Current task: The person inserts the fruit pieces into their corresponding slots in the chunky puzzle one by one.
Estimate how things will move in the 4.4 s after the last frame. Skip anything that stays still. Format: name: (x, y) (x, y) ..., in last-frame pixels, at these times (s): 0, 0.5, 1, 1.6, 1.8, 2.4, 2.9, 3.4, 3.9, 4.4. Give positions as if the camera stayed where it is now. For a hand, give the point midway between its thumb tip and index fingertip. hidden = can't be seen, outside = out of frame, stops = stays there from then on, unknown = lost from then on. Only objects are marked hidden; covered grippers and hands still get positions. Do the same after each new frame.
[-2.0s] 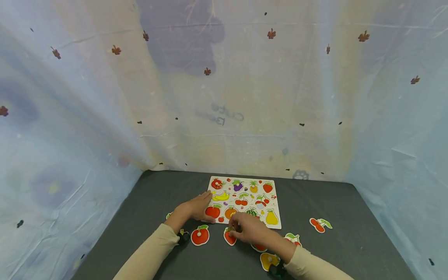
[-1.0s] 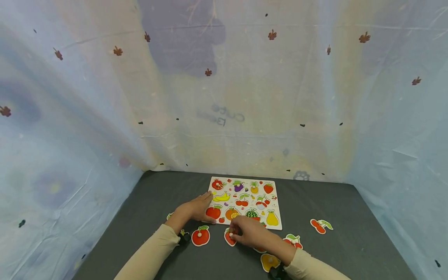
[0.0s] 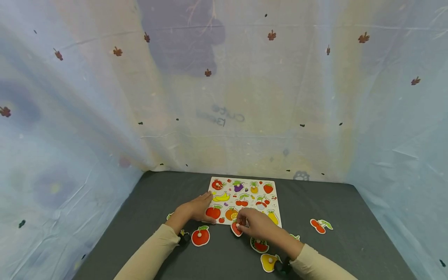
red strawberry puzzle piece: (237, 228) (248, 214) (256, 204) (262, 198) (264, 196) (267, 190) stops
right hand: (235, 227) (245, 215) (254, 205) (260, 199) (262, 196) (265, 191) stops

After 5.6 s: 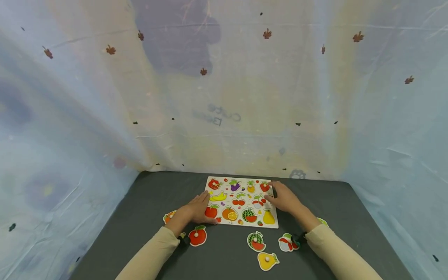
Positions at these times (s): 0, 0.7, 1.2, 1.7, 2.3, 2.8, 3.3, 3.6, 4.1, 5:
left hand: (210, 209) (210, 209) (209, 208) (200, 201) (188, 205) (180, 221) (175, 235) (173, 238) (171, 242) (171, 233)
right hand: (264, 192) (265, 210) unknown

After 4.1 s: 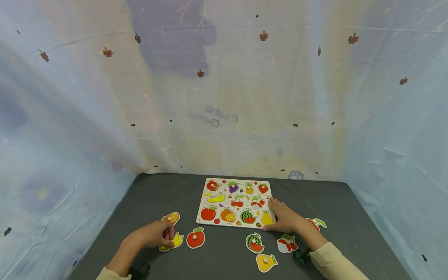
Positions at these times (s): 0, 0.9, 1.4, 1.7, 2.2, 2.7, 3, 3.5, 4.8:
yellow banana puzzle piece: (171, 243) (172, 235) (180, 221) (187, 215) (196, 212) (204, 205) (206, 202) (210, 201) (216, 197)
left hand: (169, 244) (169, 235) (176, 222) (182, 217) (192, 213) (199, 207) (202, 204) (206, 202) (212, 199)

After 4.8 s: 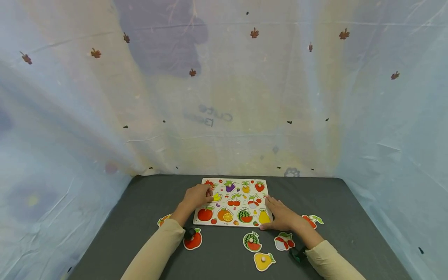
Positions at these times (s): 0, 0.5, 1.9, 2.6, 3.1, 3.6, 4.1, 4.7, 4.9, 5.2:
left hand: (209, 200) (209, 200) (210, 201) (206, 206) (205, 208) unknown

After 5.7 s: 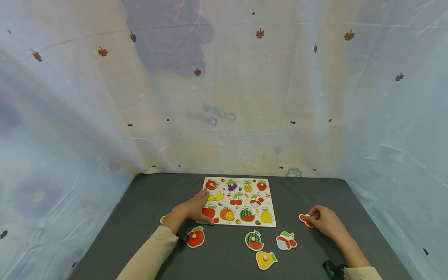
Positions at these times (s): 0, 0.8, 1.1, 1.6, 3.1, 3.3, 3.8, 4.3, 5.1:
red cherry pair puzzle piece: (309, 219) (287, 211) (280, 208) (265, 204) (238, 200) stops
right hand: (306, 218) (283, 210) (276, 208) (261, 204) (234, 199) stops

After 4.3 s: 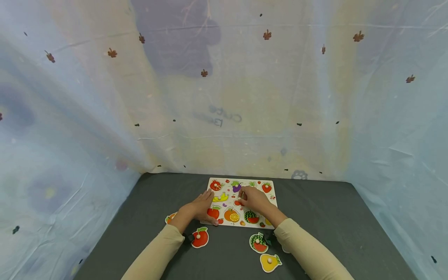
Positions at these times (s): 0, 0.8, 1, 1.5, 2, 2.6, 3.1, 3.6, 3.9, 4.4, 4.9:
right hand: (236, 201) (239, 201) (242, 200) (254, 201) (264, 207) (274, 215) (282, 227) (286, 238) (287, 243) stops

